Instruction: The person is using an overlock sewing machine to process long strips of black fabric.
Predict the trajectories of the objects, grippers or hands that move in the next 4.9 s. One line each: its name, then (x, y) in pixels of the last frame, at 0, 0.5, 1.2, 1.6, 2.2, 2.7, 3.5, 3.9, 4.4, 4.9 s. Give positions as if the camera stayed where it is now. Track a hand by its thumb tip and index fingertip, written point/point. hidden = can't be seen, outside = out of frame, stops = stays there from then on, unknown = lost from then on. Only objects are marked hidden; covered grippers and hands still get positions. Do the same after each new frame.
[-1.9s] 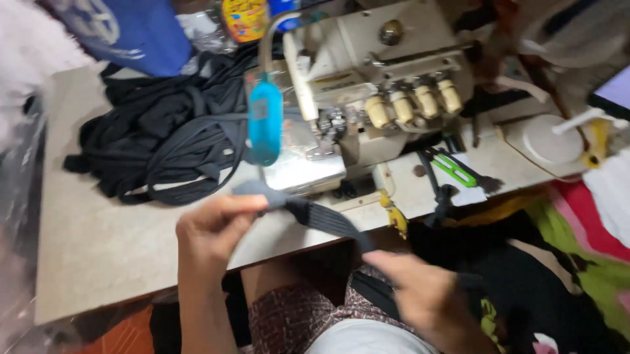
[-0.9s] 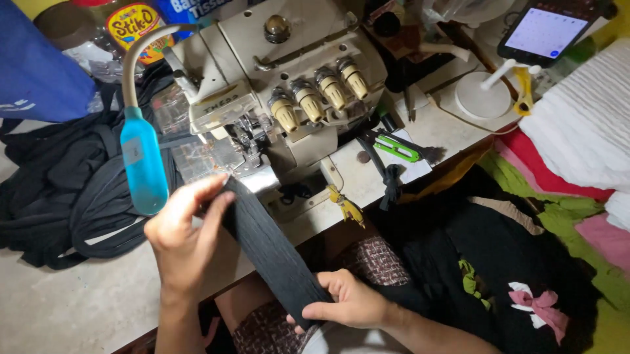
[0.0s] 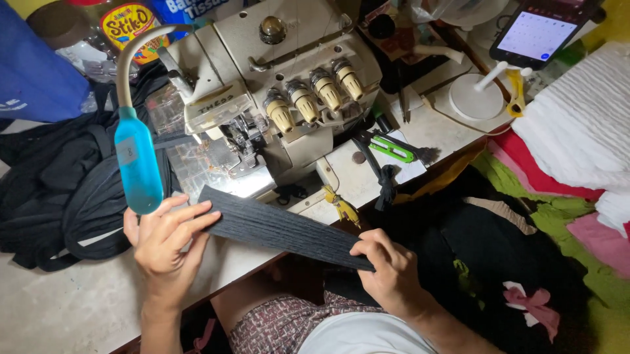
black fabric strip: (285, 232) (285, 225) (277, 238) (275, 246) (276, 241) (276, 238) (277, 243) (282, 246) (285, 248) (285, 251)
left hand: (206, 221)/(214, 216) (205, 204)/(213, 206) (214, 191)/(211, 198) (215, 190)/(208, 202) (217, 182)/(211, 192) (222, 180)/(212, 190) (228, 182)/(219, 186) (237, 182)/(225, 186) (247, 180)/(233, 190) (248, 177)/(234, 190)
right hand: (352, 249)/(356, 252) (352, 259)/(353, 254) (330, 288)/(341, 286) (320, 310)/(338, 305) (319, 289)/(327, 285) (316, 292)/(330, 290) (321, 299)/(332, 297) (323, 311)/(334, 304) (326, 308)/(333, 306) (325, 314)/(332, 310)

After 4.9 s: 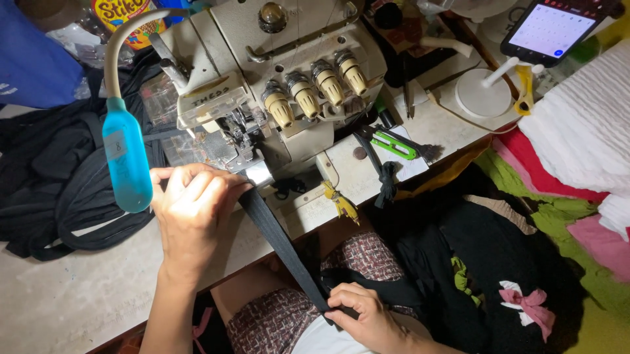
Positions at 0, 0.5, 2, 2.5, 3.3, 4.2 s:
right hand: (325, 314)/(331, 310) (322, 316)/(336, 317) (329, 321)/(340, 316) (329, 326)/(344, 324) (326, 340)/(351, 333) (330, 333)/(340, 326)

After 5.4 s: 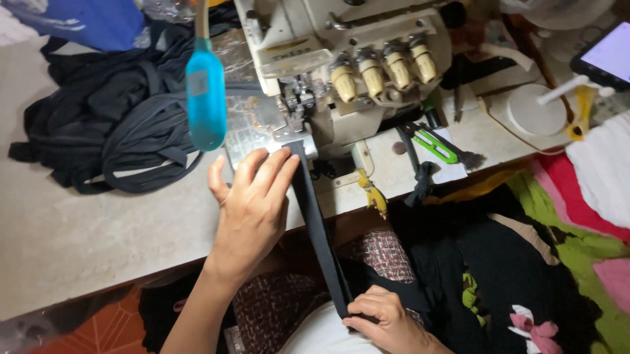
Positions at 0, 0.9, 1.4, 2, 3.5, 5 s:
black fabric strip: (321, 241) (325, 227) (322, 222) (318, 212) (306, 183) (325, 236)
left hand: (275, 187)/(294, 158) (290, 176)/(290, 142) (300, 177)/(291, 148) (307, 187)/(294, 153) (284, 184)/(294, 147) (274, 245)/(291, 225)
right hand: (340, 321)/(350, 318) (344, 315)/(354, 314) (337, 304)/(345, 305) (328, 281)/(331, 291) (305, 215)/(311, 217) outside/(348, 353)

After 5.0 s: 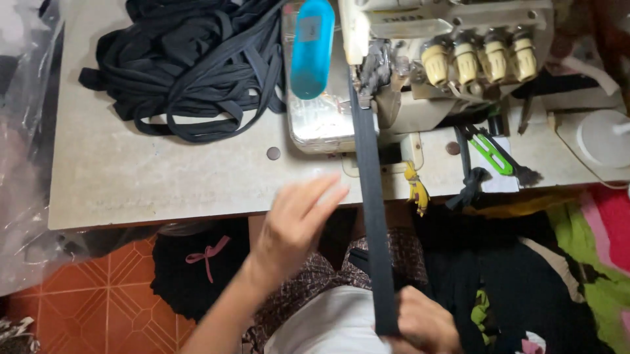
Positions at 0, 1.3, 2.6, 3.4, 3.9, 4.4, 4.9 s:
black fabric strip: (374, 211) (364, 157) (347, 83) hidden hidden hidden hidden
black fabric strip: hidden (372, 250) (372, 250) (382, 265) (345, 266) (297, 237) (341, 219)
left hand: (327, 208)/(350, 191) (343, 141)/(356, 133) (361, 133)/(378, 105) (244, 187)/(235, 161) (290, 237)/(297, 239) (215, 166)/(207, 159) (362, 197)/(369, 180)
right hand: (379, 331)/(379, 326) (363, 207)/(380, 177) (387, 161)/(381, 151) (375, 263)/(375, 259) (364, 286)/(358, 280) (375, 257)/(370, 245) (343, 224)/(347, 202)

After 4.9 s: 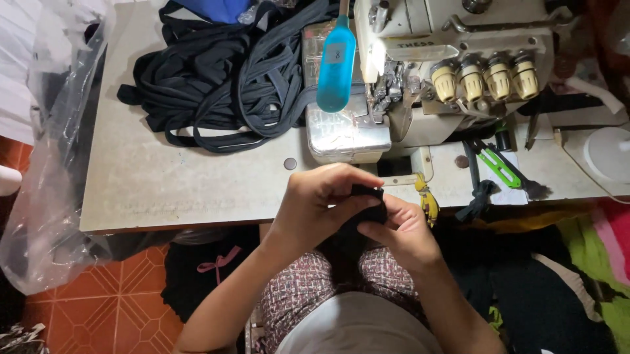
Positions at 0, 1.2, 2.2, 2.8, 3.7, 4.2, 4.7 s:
black fabric strip: (356, 218) (363, 198) (393, 165) (381, 179) (372, 210) (383, 214) (371, 214)
left hand: (376, 198)/(382, 182) (323, 139)/(331, 133) (350, 106)/(347, 94) (342, 110)/(347, 97) (367, 157)/(385, 133) (376, 157)/(384, 121) (367, 295)/(360, 275)
right hand: (355, 228)/(360, 207) (403, 245)/(413, 240) (407, 225)/(416, 224) (409, 241)/(414, 251) (360, 278)/(377, 277) (371, 288)/(368, 271) (371, 294)/(360, 285)

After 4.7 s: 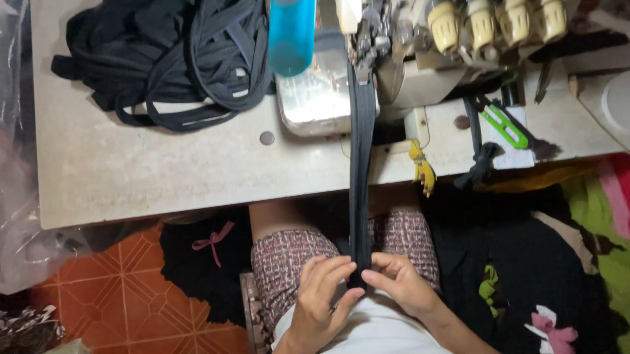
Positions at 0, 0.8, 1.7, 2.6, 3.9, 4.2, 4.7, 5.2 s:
black fabric strip: (360, 192) (360, 195) (372, 181) (363, 164) (366, 147) (366, 171) (365, 177) (364, 178)
left hand: (357, 285)/(349, 262) (360, 289)/(352, 290) (335, 125)/(364, 107) (338, 151)/(367, 120) (335, 152)/(361, 100) (339, 237)/(346, 216) (364, 261)/(367, 253) (367, 263)/(360, 266)
right hand: (363, 275)/(352, 266) (355, 305)/(358, 283) (378, 274)/(362, 282) (366, 223)/(351, 222) (363, 181)/(360, 178) (365, 248)/(371, 249) (369, 263)/(372, 267) (365, 271)/(361, 247)

